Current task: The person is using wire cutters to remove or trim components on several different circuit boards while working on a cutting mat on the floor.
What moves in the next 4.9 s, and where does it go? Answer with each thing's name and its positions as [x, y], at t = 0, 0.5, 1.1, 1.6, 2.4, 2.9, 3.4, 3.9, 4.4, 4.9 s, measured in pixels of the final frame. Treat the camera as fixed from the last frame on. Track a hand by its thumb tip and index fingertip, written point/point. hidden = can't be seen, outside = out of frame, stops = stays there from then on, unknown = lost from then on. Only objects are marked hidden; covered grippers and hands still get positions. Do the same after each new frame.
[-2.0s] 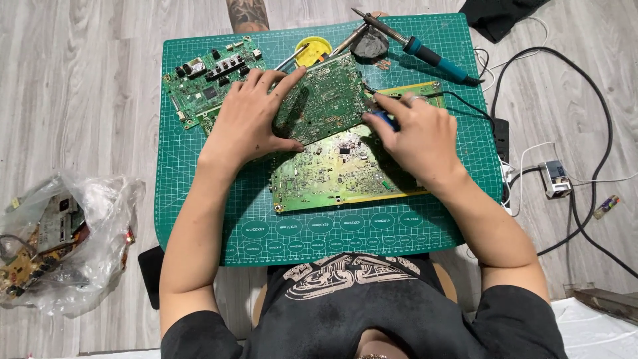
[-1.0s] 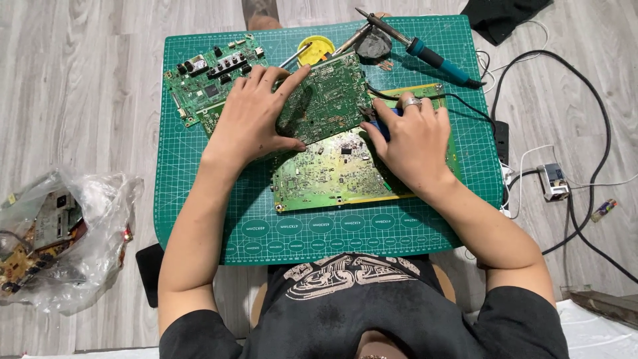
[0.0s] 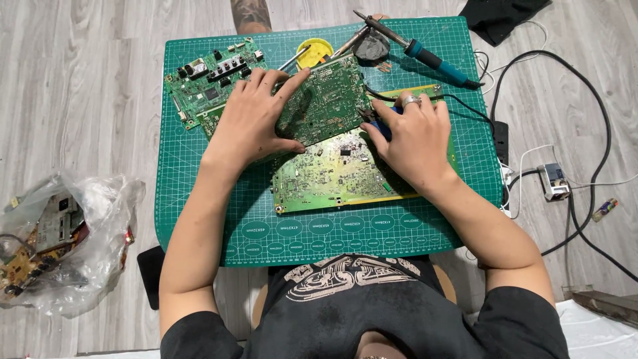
blue-handled wire cutters: [381, 122] [383, 123] [384, 124] [385, 123] [391, 121] [392, 123] [392, 125] [393, 126] [389, 127] [388, 115]
left hand: [302, 151]/[306, 66] [302, 147]/[304, 63] [303, 148]/[304, 64] [301, 148]/[305, 68] [299, 148]/[311, 68] [298, 150]/[312, 72] stops
right hand: [366, 122]/[375, 104] [369, 124]/[377, 99] [369, 127]/[377, 102] [372, 132]/[376, 107] [380, 129]/[376, 111] [385, 132]/[377, 115] [381, 134]/[380, 114] [384, 131]/[379, 114] [387, 135]/[387, 118] [377, 118]/[378, 97]

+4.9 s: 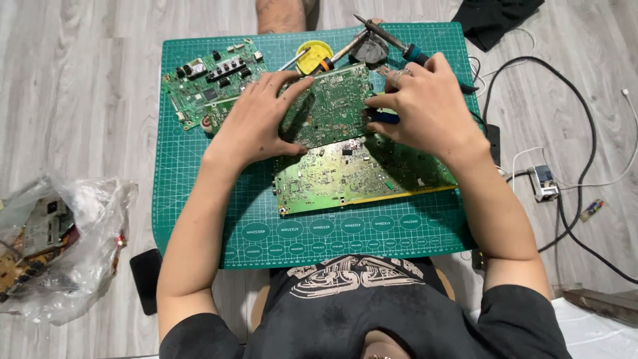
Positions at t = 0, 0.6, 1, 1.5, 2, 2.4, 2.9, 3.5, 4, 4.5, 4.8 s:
blue-handled wire cutters: [384, 117] [389, 93] [424, 75] [472, 93] [469, 74] [460, 83] [461, 75] [467, 16] [382, 97] [378, 93] [382, 91]
left hand: [298, 149]/[310, 75] [284, 96]/[289, 65] [162, 82]/[137, 64] [159, 93]/[155, 89] [146, 97]/[148, 94] [116, 81]/[139, 92] [98, 72]/[141, 90] [234, 49]/[238, 10] [268, 77]/[279, 65] [274, 93]/[288, 67] [311, 145]/[297, 74]
right hand: [373, 119]/[374, 99] [367, 98]/[370, 75] [398, 82]/[408, 55] [474, 48]/[475, 61] [468, 43]/[462, 57] [456, 43]/[462, 54] [460, 43]/[453, 61] outside [362, 94]/[361, 79] [366, 95]/[363, 77] [369, 89]/[367, 75]

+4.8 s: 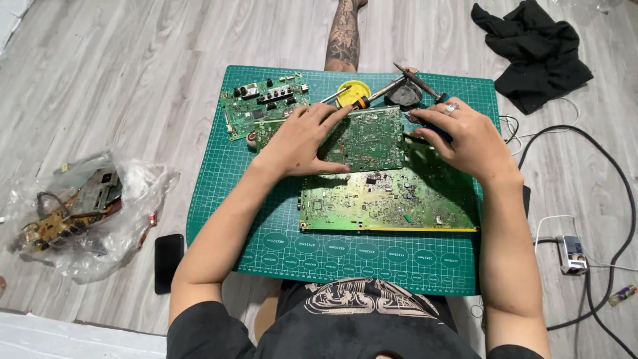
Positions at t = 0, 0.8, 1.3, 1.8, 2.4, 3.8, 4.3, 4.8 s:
long dark green circuit board: [329, 143] [328, 143] [327, 142] [324, 127] [312, 107] [318, 103] [316, 101] [316, 97]
blue-handled wire cutters: [429, 133] [430, 135] [434, 134] [437, 129] [435, 131] [444, 129] [447, 128] [438, 126]
left hand: [353, 171]/[351, 105] [349, 177]/[351, 108] [342, 175]/[353, 104] [345, 162]/[346, 85] [342, 139]/[329, 70] [345, 140]/[331, 70] [344, 139]/[330, 68] [345, 135]/[323, 66]
right hand: [417, 128]/[416, 116] [418, 139]/[427, 132] [424, 139]/[435, 130] [431, 134]/[433, 122] [430, 137]/[429, 126] [436, 133]/[433, 115] [437, 133]/[433, 115] [433, 131]/[425, 108]

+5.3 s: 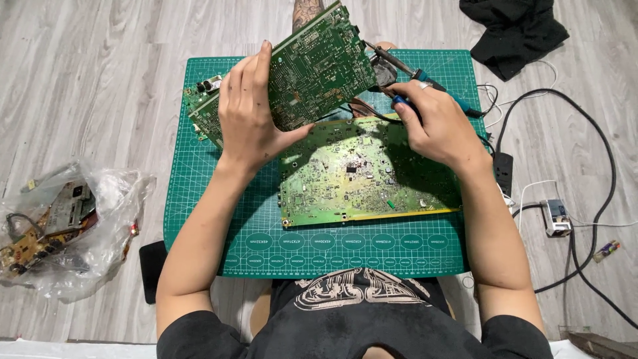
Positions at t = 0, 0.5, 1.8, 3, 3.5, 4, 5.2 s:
long dark green circuit board: [283, 79] [283, 79] [282, 80] [276, 85] [279, 82] [276, 83] [286, 118]
blue-handled wire cutters: [403, 101] [403, 99] [400, 100] [393, 107] [399, 104] [391, 107] [411, 98]
left hand: [322, 115]/[266, 47] [321, 113]/[264, 47] [317, 116]/[275, 51] [305, 116]/[285, 55] [324, 114]/[273, 51] [328, 115]/[278, 50] [309, 154]/[299, 62]
right hand: [401, 106]/[392, 89] [401, 104]/[391, 85] [399, 106]/[388, 87] [386, 109]/[386, 103] [388, 104]/[389, 89] [382, 106]/[386, 94] [403, 100]/[399, 74]

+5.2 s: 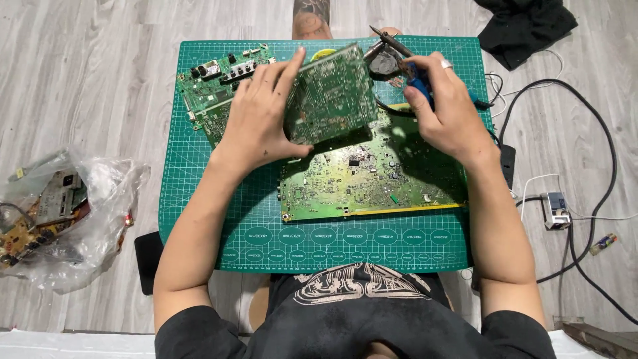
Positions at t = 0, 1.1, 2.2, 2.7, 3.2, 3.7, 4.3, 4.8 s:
long dark green circuit board: [286, 107] [303, 120] stops
blue-handled wire cutters: [418, 88] [409, 126] [414, 120] [397, 128] [413, 121] [402, 126] stops
left hand: [309, 145]/[301, 48] [319, 153]/[319, 58] [323, 158]/[332, 76] [320, 158]/[337, 89] [320, 156]/[334, 90] [320, 156]/[335, 92] [319, 157]/[335, 96] [319, 158]/[338, 89]
right hand: [409, 90]/[406, 63] [393, 135]/[392, 107] [394, 131]/[405, 102] [383, 133]/[387, 111] [392, 129]/[402, 98] [387, 133]/[393, 107] [390, 137]/[395, 121] [388, 137]/[396, 122]

